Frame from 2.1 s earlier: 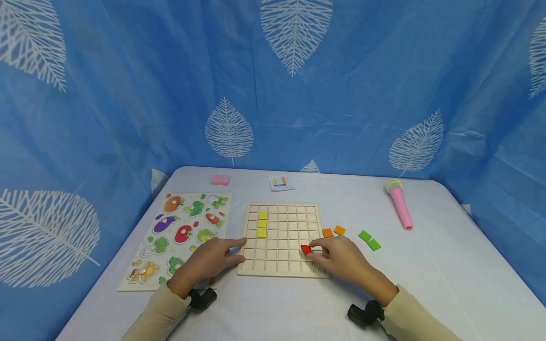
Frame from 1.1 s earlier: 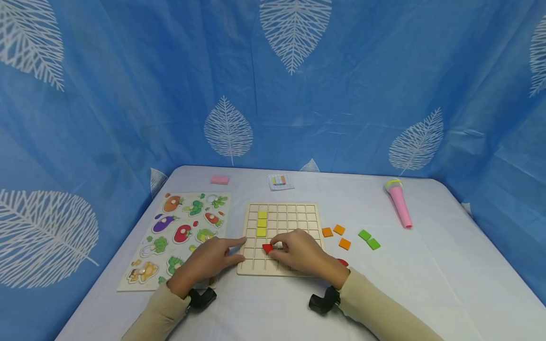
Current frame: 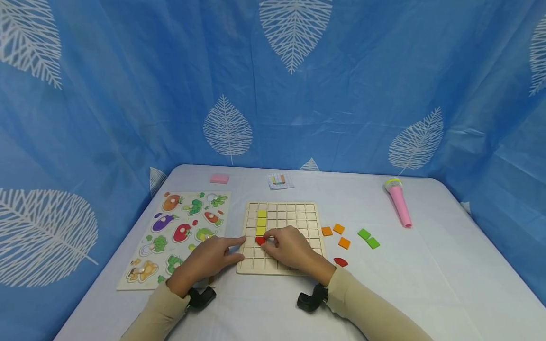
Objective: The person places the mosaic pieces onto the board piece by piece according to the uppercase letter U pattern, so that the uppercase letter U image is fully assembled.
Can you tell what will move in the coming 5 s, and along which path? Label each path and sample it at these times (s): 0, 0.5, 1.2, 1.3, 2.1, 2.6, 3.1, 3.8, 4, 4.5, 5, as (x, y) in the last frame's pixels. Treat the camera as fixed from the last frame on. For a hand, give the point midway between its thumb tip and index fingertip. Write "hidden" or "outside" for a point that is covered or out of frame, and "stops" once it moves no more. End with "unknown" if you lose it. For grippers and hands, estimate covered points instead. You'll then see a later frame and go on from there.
right hand: (263, 243) (263, 242) (263, 244) (265, 243) (303, 237) (329, 242) (367, 238) stops

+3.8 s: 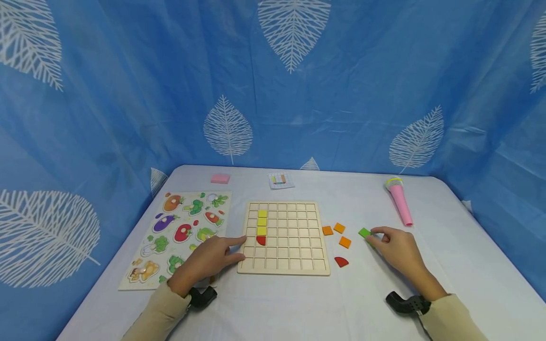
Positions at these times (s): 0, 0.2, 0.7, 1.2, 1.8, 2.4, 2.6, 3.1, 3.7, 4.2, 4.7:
green square tile: (364, 232) (364, 232) (364, 232) (364, 232) (358, 227) (337, 224) (327, 224) (307, 224) (281, 235) (273, 238) (272, 241)
right hand: (372, 236) (371, 237) (371, 237) (371, 236) (365, 231) (342, 228) (332, 228) (310, 228) (284, 238) (275, 240) (275, 242)

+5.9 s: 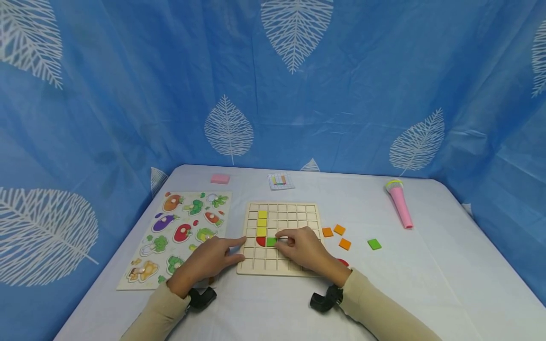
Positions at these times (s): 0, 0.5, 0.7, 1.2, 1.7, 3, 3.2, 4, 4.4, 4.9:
green square tile: (374, 243) (374, 243) (374, 243) (374, 243) (374, 243) (374, 243) (375, 243) (356, 239) (333, 237) (295, 239)
right hand: (276, 243) (281, 245) (288, 246) (310, 254) (347, 249) (380, 250) (381, 249) (362, 243) (338, 241) (300, 241)

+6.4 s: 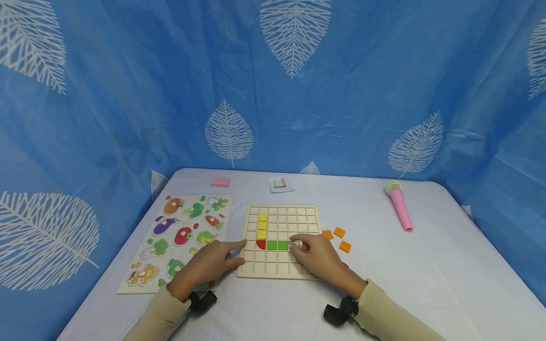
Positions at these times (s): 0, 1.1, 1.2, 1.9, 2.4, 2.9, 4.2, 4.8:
red quarter-circle tile: (341, 266) (341, 266) (341, 266) (341, 265) (341, 261) (340, 263) (333, 253) (320, 247)
right hand: (291, 245) (342, 257) (343, 261) (338, 269) (340, 265) (344, 267) (336, 257) (322, 252)

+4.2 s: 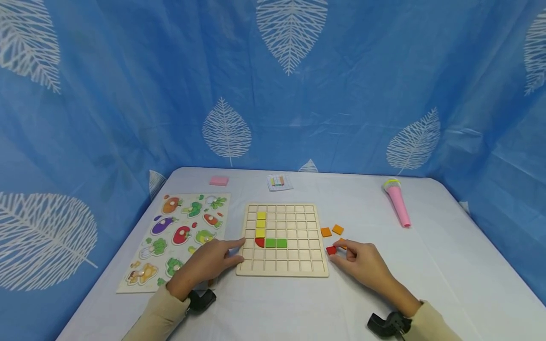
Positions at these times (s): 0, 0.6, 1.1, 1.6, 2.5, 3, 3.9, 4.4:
red quarter-circle tile: (331, 250) (319, 245) (304, 243) (294, 242) stops
right hand: (334, 254) (320, 250) (306, 247) (295, 246) (292, 246) (293, 245) (323, 226) (330, 232)

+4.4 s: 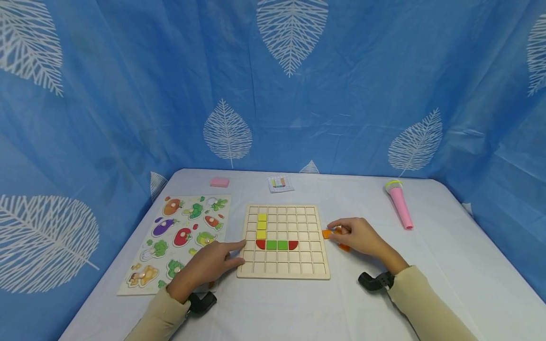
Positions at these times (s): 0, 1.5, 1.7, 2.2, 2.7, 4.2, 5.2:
orange square tile: (327, 234) (326, 233) (326, 232) (321, 228) (306, 230) (292, 235) (293, 236)
right hand: (331, 233) (331, 236) (332, 235) (326, 231) (310, 233) (296, 236) (333, 226)

